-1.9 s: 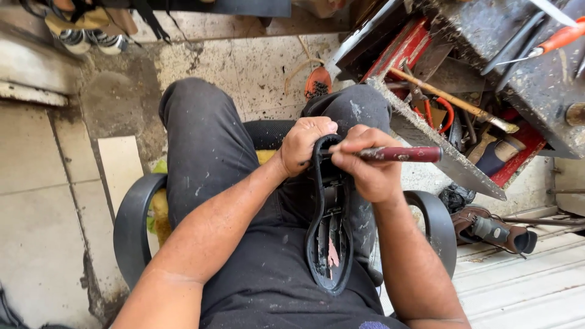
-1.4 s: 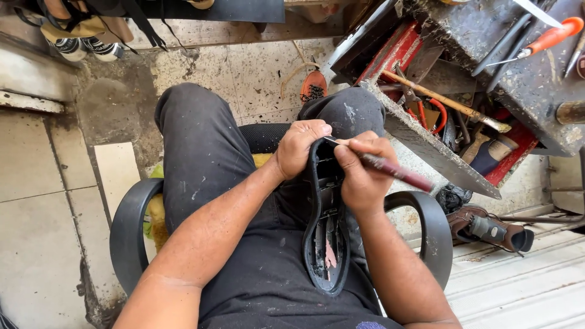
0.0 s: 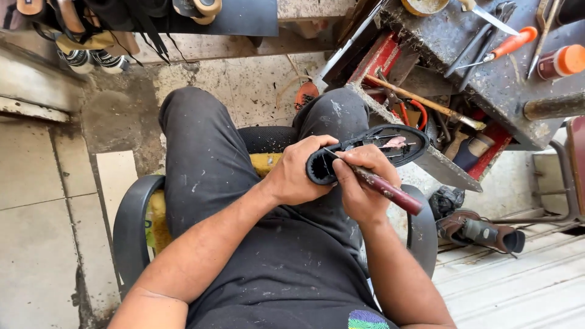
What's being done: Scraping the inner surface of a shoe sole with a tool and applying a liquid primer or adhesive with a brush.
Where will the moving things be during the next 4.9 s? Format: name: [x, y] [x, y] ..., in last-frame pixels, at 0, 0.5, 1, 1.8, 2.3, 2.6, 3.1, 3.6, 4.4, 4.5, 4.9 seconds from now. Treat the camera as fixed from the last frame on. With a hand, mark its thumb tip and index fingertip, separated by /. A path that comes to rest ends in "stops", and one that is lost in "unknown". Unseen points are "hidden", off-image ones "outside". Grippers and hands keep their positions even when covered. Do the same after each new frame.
black heeled shoe sole: [366, 148] [367, 144] [366, 144] [365, 148] [365, 150] [364, 148] [362, 152] [367, 147] [308, 212] [311, 212] [326, 220]
maroon-handled knife: [377, 183] [380, 177] [388, 170] [388, 190] [379, 194] [391, 189] [394, 177] [390, 182] [427, 221] [406, 217] [398, 177]
left hand: [334, 180]/[338, 141] [333, 172]/[338, 148] [329, 178]/[335, 146] [334, 181]/[338, 153] [332, 186]/[333, 155] [332, 185]/[333, 155] [332, 180]/[334, 156] [333, 178]/[339, 155] [280, 186]/[321, 151] [284, 182]/[326, 147] [340, 125]/[343, 148]
right hand: [336, 160]/[347, 161] [334, 161]/[345, 158] [337, 164]/[347, 159] [347, 166]/[359, 167] [339, 169]/[350, 174] [352, 162]/[364, 166] [365, 150]/[375, 152] [346, 162]/[360, 163] [375, 222]/[381, 212] [359, 210]/[368, 203] [359, 154]/[371, 155]

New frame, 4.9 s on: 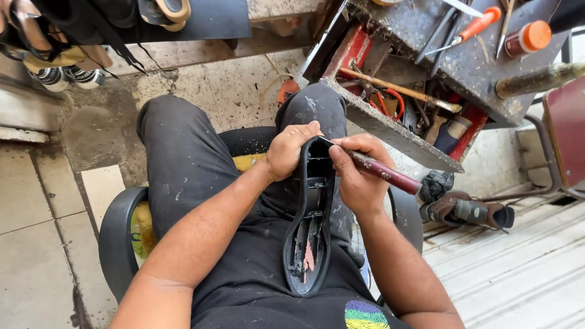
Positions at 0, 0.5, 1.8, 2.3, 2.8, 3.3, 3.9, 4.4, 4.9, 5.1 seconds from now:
black heeled shoe sole: [312, 216] [312, 216] [312, 210] [307, 211] [310, 209] [263, 139] [284, 156] [109, 174] [174, 165] [235, 143]
maroon-handled knife: [373, 166] [364, 162] [318, 283] [377, 176] [359, 230] [445, 192] [406, 108] [425, 156] [486, 93] [487, 70]
left hand: [316, 121]/[322, 143] [324, 128]/[326, 150] [315, 128]/[307, 150] [312, 126]/[299, 147] [317, 126]/[307, 151] [248, 185]/[203, 140] [271, 207]/[253, 162] [79, 211]/[118, 194] [152, 208]/[169, 215] [198, 175]/[176, 158]
right hand: [334, 147]/[346, 147] [320, 162]/[329, 156] [283, 287]/[295, 289] [333, 192]/[342, 189] [335, 241]/[338, 257] [396, 187]/[403, 175] [375, 89]/[380, 96] [399, 160]/[396, 159] [468, 118]/[480, 105] [476, 98]/[489, 81]

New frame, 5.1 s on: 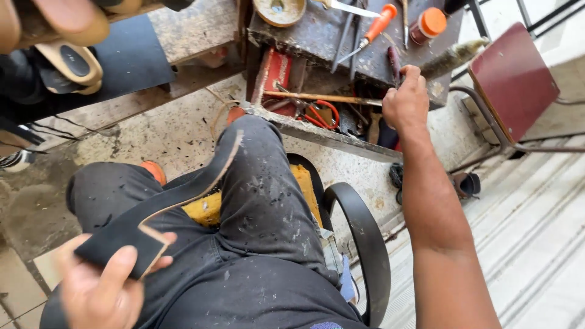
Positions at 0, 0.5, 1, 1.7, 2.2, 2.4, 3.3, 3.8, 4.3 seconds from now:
black heeled shoe sole: [165, 203] [221, 218] [131, 244] [146, 241] [142, 241] [142, 241] [144, 240] [146, 238] [148, 236]
glue-crusted bottle: [452, 58] [452, 58] [453, 57] [336, 10] outside outside outside [319, 4] [454, 31]
left hand: [128, 251]/[98, 240] [169, 238]/[201, 239] [80, 280]/[95, 264] [138, 283]/[110, 255] [132, 281]/[111, 252] [135, 283]/[112, 252] [117, 270]/[113, 252] unknown
right hand: [396, 91]/[403, 73] [359, 105]/[368, 92] [424, 65]/[472, 59] [339, 33]/outside [332, 16]/outside [324, 16]/outside [325, 14]/outside [328, 25]/outside [424, 42]/[461, 23]

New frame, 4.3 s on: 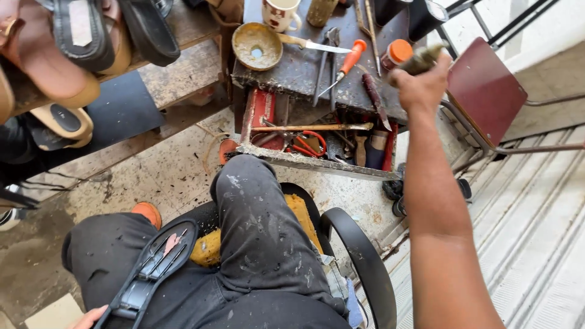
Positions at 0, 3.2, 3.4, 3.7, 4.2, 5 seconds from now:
black heeled shoe sole: [144, 283] hidden [198, 273] [198, 277] [203, 257] [207, 254]
glue-crusted bottle: [419, 62] [427, 77] stops
long wooden brush: [373, 37] [369, 32] [338, 77] [355, 63] [322, 37] [324, 19]
right hand: [394, 73]/[424, 54] [349, 67]/[350, 61] [304, 96]/[308, 91] [316, 73]/[320, 72] [294, 65]/[294, 65] [294, 53]/[297, 50]

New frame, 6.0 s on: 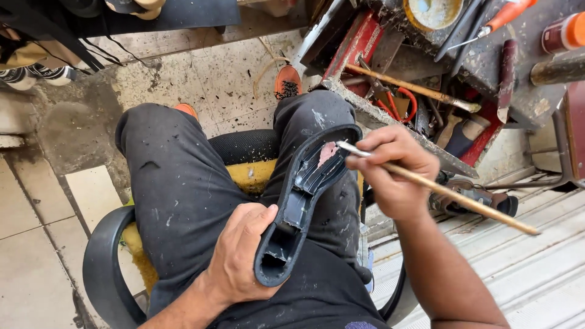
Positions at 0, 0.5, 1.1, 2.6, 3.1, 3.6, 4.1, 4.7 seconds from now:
long wooden brush: [437, 187] [400, 189] [412, 187] [415, 191] [398, 191] [540, 77] outside [424, 155]
left hand: [285, 248]/[273, 210] [290, 250]/[282, 218] [289, 249]/[282, 218] [289, 247]/[281, 216] [288, 246]/[280, 215] [280, 243]/[278, 212] [278, 244]/[273, 206] [272, 240]/[266, 203]
right hand: [356, 159]/[371, 162] [337, 153]/[340, 160] [354, 141]/[356, 150] [357, 138]/[360, 148] [336, 149]/[339, 156] [451, 57]/[449, 59] outside [350, 164]/[356, 165]

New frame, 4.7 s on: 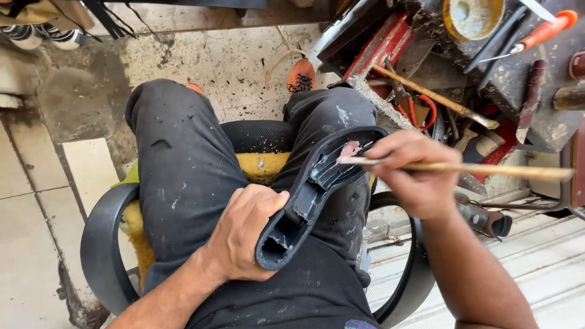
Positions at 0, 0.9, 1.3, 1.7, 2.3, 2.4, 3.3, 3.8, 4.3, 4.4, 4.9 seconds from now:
black heeled shoe sole: [311, 194] [310, 194] [310, 194] [311, 195] [310, 195] [311, 196] [310, 196] [315, 195] [328, 190] [328, 188] [319, 183]
long wooden brush: [454, 167] [418, 181] [432, 193] [409, 197] [406, 201] [406, 199] [417, 186] [574, 121] outside outside [489, 150]
left hand: [286, 236]/[285, 197] [289, 238]/[284, 199] [291, 239]/[285, 199] [292, 239]/[285, 198] [292, 239]/[286, 199] [293, 240]/[286, 200] [293, 239]/[286, 199] [292, 246]/[287, 197] [300, 227]/[303, 186] [298, 228]/[301, 185] [295, 228]/[293, 182]
right hand: [374, 168]/[382, 170] [348, 156]/[354, 166] [364, 152]/[371, 162] [336, 175]/[341, 182] [337, 174]/[341, 183] [339, 171]/[342, 179] [343, 165]/[346, 175] [460, 90]/[470, 97] [493, 4]/[496, 5] outside [428, 150]/[447, 150]

